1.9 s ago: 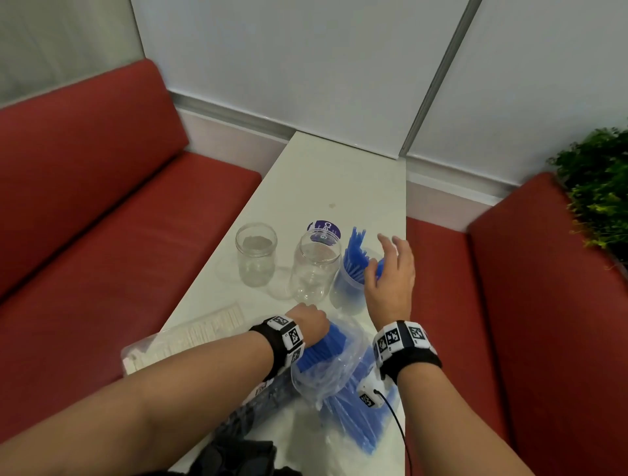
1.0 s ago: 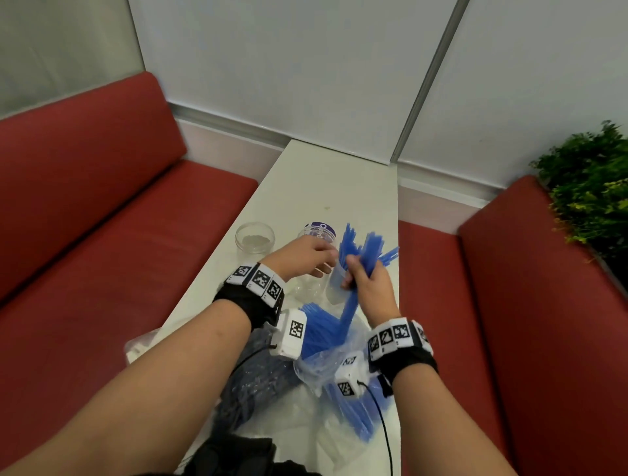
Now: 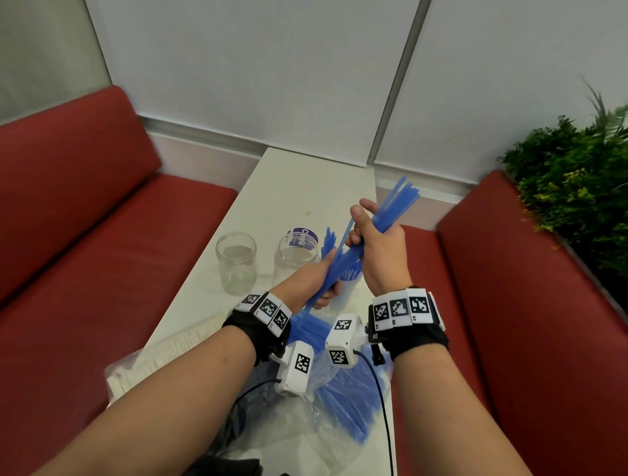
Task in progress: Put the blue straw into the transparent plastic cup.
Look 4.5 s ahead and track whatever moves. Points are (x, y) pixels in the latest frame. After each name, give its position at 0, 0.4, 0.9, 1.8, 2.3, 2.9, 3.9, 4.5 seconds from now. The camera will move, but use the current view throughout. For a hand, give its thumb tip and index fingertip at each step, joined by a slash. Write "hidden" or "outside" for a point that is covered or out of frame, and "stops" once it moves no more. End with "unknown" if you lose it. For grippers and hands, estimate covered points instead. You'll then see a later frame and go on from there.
bunch of blue straws: (363, 243) (361, 235) (358, 228) (354, 235) (359, 235) (350, 235) (360, 253) (381, 234)
left hand: (336, 247)/(337, 291) (325, 251)/(335, 281) (327, 271)/(340, 285) (323, 270)/(334, 274) (326, 263)/(336, 274) (323, 265)/(327, 274) (326, 279)/(332, 283) (328, 272)/(332, 275)
right hand: (354, 210)/(357, 208) (357, 205)/(350, 217) (349, 199)/(348, 208) (347, 203)/(346, 217) (347, 204)/(352, 219) (338, 211)/(343, 220) (357, 248)/(357, 251) (397, 215)/(398, 222)

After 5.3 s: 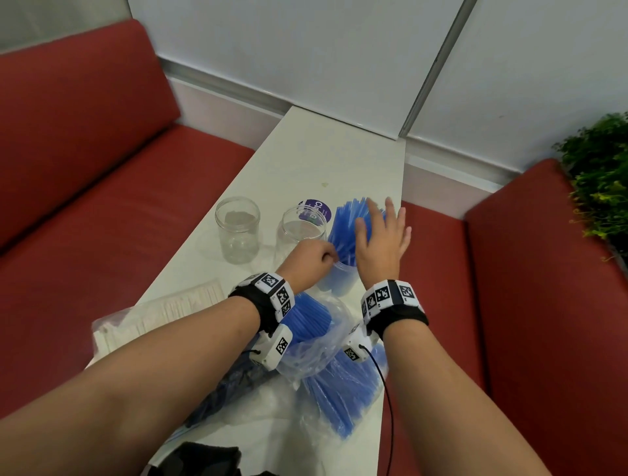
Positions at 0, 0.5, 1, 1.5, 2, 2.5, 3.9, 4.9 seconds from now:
clear plastic bag of blue straws: (330, 365) (314, 372) (287, 430) (287, 430) (287, 430) (287, 430) (323, 365) (319, 365)
bunch of blue straws: hidden hidden (304, 300) (321, 236) (331, 216) (339, 230) (362, 230) hidden
left hand: (326, 257)/(336, 263) (289, 321)/(291, 315) (286, 277)/(301, 255) (295, 258)/(310, 275) (304, 259)/(321, 272) (314, 265)/(314, 277) (294, 317)/(304, 314) (289, 317)/(298, 307)
right hand: (361, 219)/(367, 202) (304, 332)/(304, 317) (301, 310)/(301, 311) (311, 222)/(307, 216) (310, 196)/(318, 186) (311, 193)/(330, 220) (357, 214)/(371, 194) (335, 219)/(353, 195)

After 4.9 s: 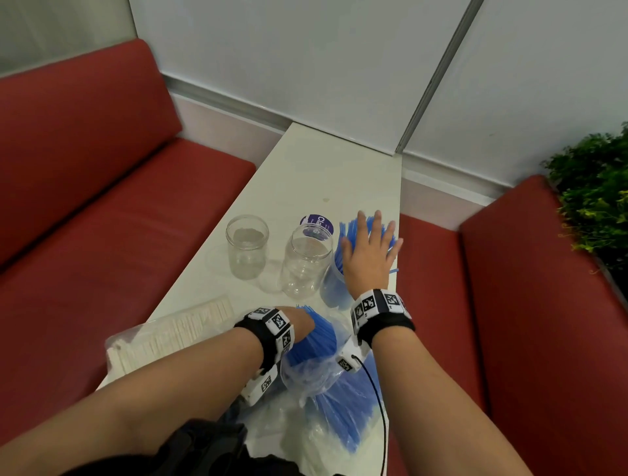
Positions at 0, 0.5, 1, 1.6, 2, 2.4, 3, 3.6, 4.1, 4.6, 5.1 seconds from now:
clear plastic bag of blue straws: (332, 379) (326, 379) (340, 382) (340, 382) (340, 382) (340, 382) (340, 382) (340, 382) (340, 382) (333, 380) (321, 388)
bunch of blue straws: hidden hidden (326, 309) (374, 251) (374, 225) (367, 235) (390, 237) (378, 244) hidden hidden hidden
left hand: (300, 332)/(307, 322) (305, 319)/(310, 305) (290, 295)/(308, 273) (317, 297)/(321, 305) (324, 264)/(344, 287) (332, 261)/(342, 276) (337, 266)/(346, 266) (332, 287)/(349, 273) (326, 290)/(333, 300) (303, 365)/(311, 353) (302, 356)/(301, 332)
right hand: (344, 239)/(360, 215) (329, 307)/(319, 294) (315, 316)/(319, 322) (360, 232)/(361, 240) (361, 196)/(364, 206) (346, 208)/(354, 220) (383, 228)/(384, 232) (374, 213)/(395, 201) (361, 235)/(364, 221) (331, 335)/(341, 322) (335, 346)/(338, 341)

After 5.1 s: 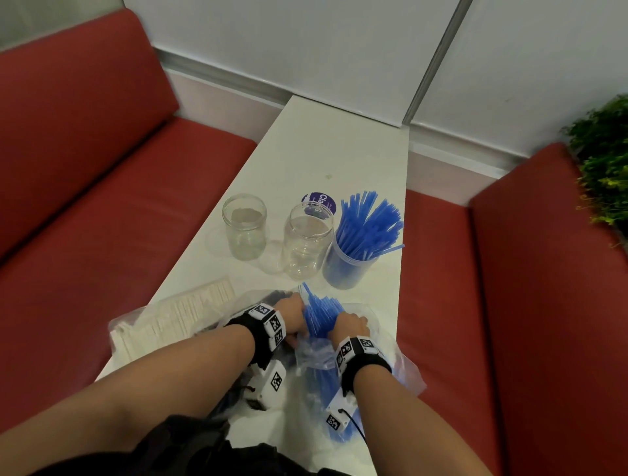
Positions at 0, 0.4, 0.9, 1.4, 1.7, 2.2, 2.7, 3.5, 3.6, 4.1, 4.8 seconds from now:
clear plastic bag of blue straws: (324, 367) (310, 349) (302, 345) (318, 356) (318, 356) (318, 356) (318, 356) (318, 356) (318, 356) (305, 346) (292, 349)
bunch of blue straws: hidden hidden (328, 267) (353, 217) (357, 219) (376, 217) (379, 214) hidden hidden hidden hidden
left hand: (303, 336)/(303, 313) (287, 301)/(296, 288) (272, 276)/(278, 278) (319, 251)/(332, 263) (326, 254)/(329, 266) (326, 253)/(337, 255) (333, 259)/(347, 253) (328, 260)/(346, 251) (330, 255)/(346, 257) (289, 297)/(295, 289) (280, 229)/(284, 233)
right hand: (338, 326)/(341, 321) (325, 303)/(327, 296) (323, 245)/(323, 240) (353, 182)/(363, 174) (345, 185)/(350, 194) (366, 203)/(371, 205) (373, 206)/(377, 208) (347, 206)/(371, 188) (343, 216)/(366, 199) (320, 252)/(314, 256) (301, 299)/(308, 299)

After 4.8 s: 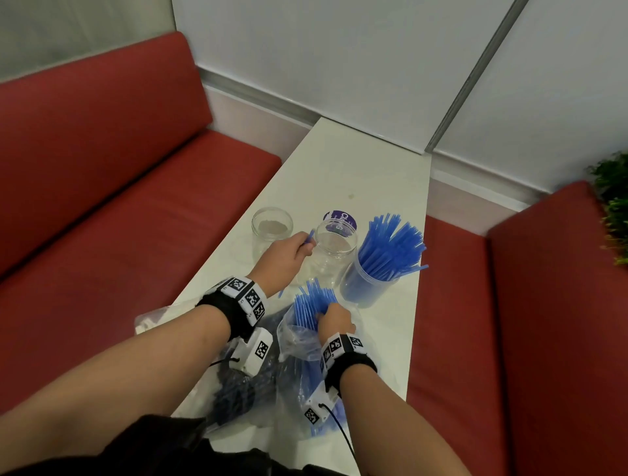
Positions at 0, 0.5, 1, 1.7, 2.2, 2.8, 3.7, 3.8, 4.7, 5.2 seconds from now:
clear plastic bag of blue straws: (309, 361) (335, 385) (335, 385) (335, 385) (335, 385) (335, 385) (335, 385) (335, 385) (337, 373) (335, 370)
bunch of blue straws: hidden (353, 275) (367, 237) (371, 207) (361, 257) (391, 245) (375, 249) (385, 246) (391, 253) hidden
left hand: (308, 243)/(312, 247) (343, 234)/(350, 241) (375, 206)/(389, 247) (399, 231)/(370, 245) (395, 273)/(367, 269) (361, 255)/(355, 273) (333, 264)/(332, 270) (335, 261)/(340, 272) (318, 332)/(321, 328) (317, 329)/(312, 329)
right hand: (320, 313)/(326, 314) (352, 249)/(354, 244) (378, 193)/(375, 198) (386, 234)/(344, 259) (392, 172)/(395, 163) (428, 181)/(430, 220) (380, 229)/(380, 240) (390, 229)/(389, 234) (379, 244)/(383, 247) (371, 248)/(391, 227)

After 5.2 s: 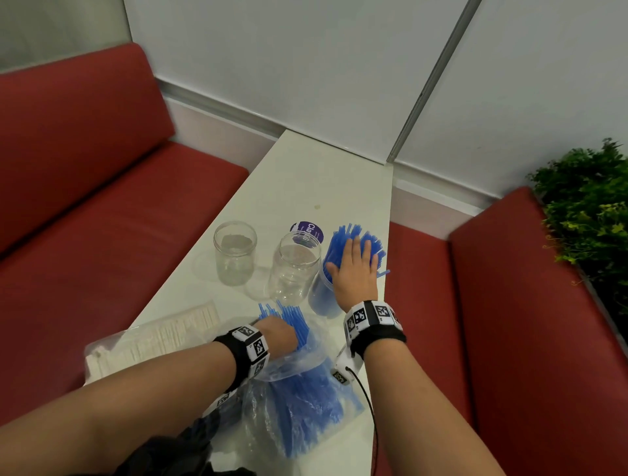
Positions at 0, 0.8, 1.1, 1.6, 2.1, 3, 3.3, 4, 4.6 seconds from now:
clear plastic bag of blue straws: (299, 385) (295, 402) (299, 428) (299, 428) (299, 428) (311, 390) (309, 388) (306, 390) (282, 416)
bunch of blue straws: hidden hidden (311, 306) (353, 242) (350, 240) (359, 252) (353, 257) hidden hidden
left hand: (283, 343)/(279, 343) (300, 307)/(298, 300) (370, 273)/(330, 267) (325, 237)/(335, 261) (321, 269)/(319, 282) (292, 347)/(300, 342) (288, 341)/(294, 337) (283, 341)/(284, 337) (319, 299)/(301, 290)
right hand: (333, 259)/(352, 237) (285, 333)/(289, 315) (301, 288)/(301, 303) (329, 200)/(344, 236) (327, 220)/(332, 243) (355, 245)/(356, 247) (340, 252)/(345, 250) (352, 252)/(365, 233) (288, 307)/(288, 314)

